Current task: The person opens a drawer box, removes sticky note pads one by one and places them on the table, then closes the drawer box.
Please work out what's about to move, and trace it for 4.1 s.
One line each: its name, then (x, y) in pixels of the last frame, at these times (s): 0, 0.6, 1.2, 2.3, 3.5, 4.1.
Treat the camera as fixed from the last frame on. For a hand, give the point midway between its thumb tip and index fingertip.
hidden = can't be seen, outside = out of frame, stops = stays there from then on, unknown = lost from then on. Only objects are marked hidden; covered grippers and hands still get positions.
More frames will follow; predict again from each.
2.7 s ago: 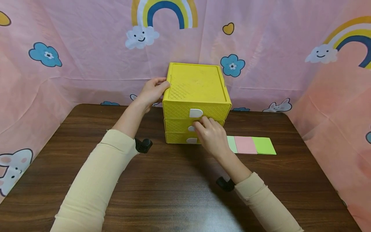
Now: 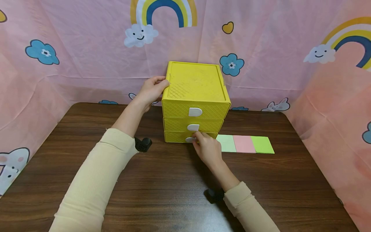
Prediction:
yellow plastic drawer with white handle: (189, 137) (189, 138) (193, 146) (194, 147) (195, 153) (195, 156)
right hand: (188, 139) (189, 140) (191, 148) (195, 155) (196, 166) (196, 172)

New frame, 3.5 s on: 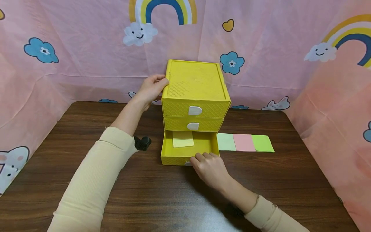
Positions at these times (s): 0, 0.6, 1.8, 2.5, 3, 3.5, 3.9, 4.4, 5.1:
yellow plastic drawer with white handle: (190, 149) (190, 152) (190, 156) (190, 159) stops
right hand: (191, 162) (190, 168) (190, 179) (189, 185) (188, 186) (188, 186) (188, 187) (187, 190) (184, 189)

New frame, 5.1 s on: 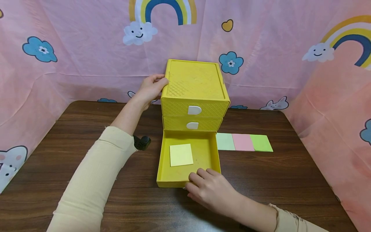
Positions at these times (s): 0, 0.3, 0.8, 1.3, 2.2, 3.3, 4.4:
right hand: (184, 188) (184, 187) (184, 176) (179, 165) (175, 153) (173, 155) (177, 157)

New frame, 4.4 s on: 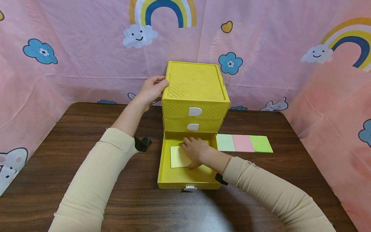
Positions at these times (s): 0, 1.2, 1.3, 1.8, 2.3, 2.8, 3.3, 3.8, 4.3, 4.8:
pale yellow sticky note pad: (181, 156) (179, 157) (179, 158) (179, 158) (183, 157) (191, 152) (202, 152) (218, 149) (229, 148) (242, 147)
right hand: (179, 157) (178, 155) (178, 155) (178, 156) (182, 154) (190, 151) (200, 151) (216, 149) (227, 150) (240, 148)

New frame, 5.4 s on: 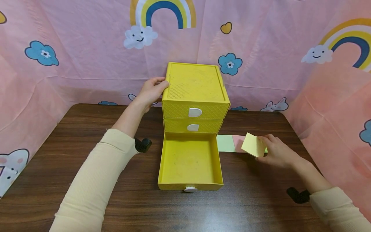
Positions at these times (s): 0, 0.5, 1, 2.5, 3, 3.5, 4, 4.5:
pale yellow sticky note pad: (253, 146) (260, 145) hidden (278, 144) stops

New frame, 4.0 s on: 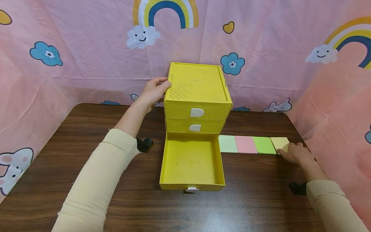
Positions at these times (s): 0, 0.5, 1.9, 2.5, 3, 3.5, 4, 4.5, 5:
right hand: (280, 149) (279, 149) (268, 134) (255, 134) (243, 137) (228, 146) (215, 159) (203, 172) (193, 184)

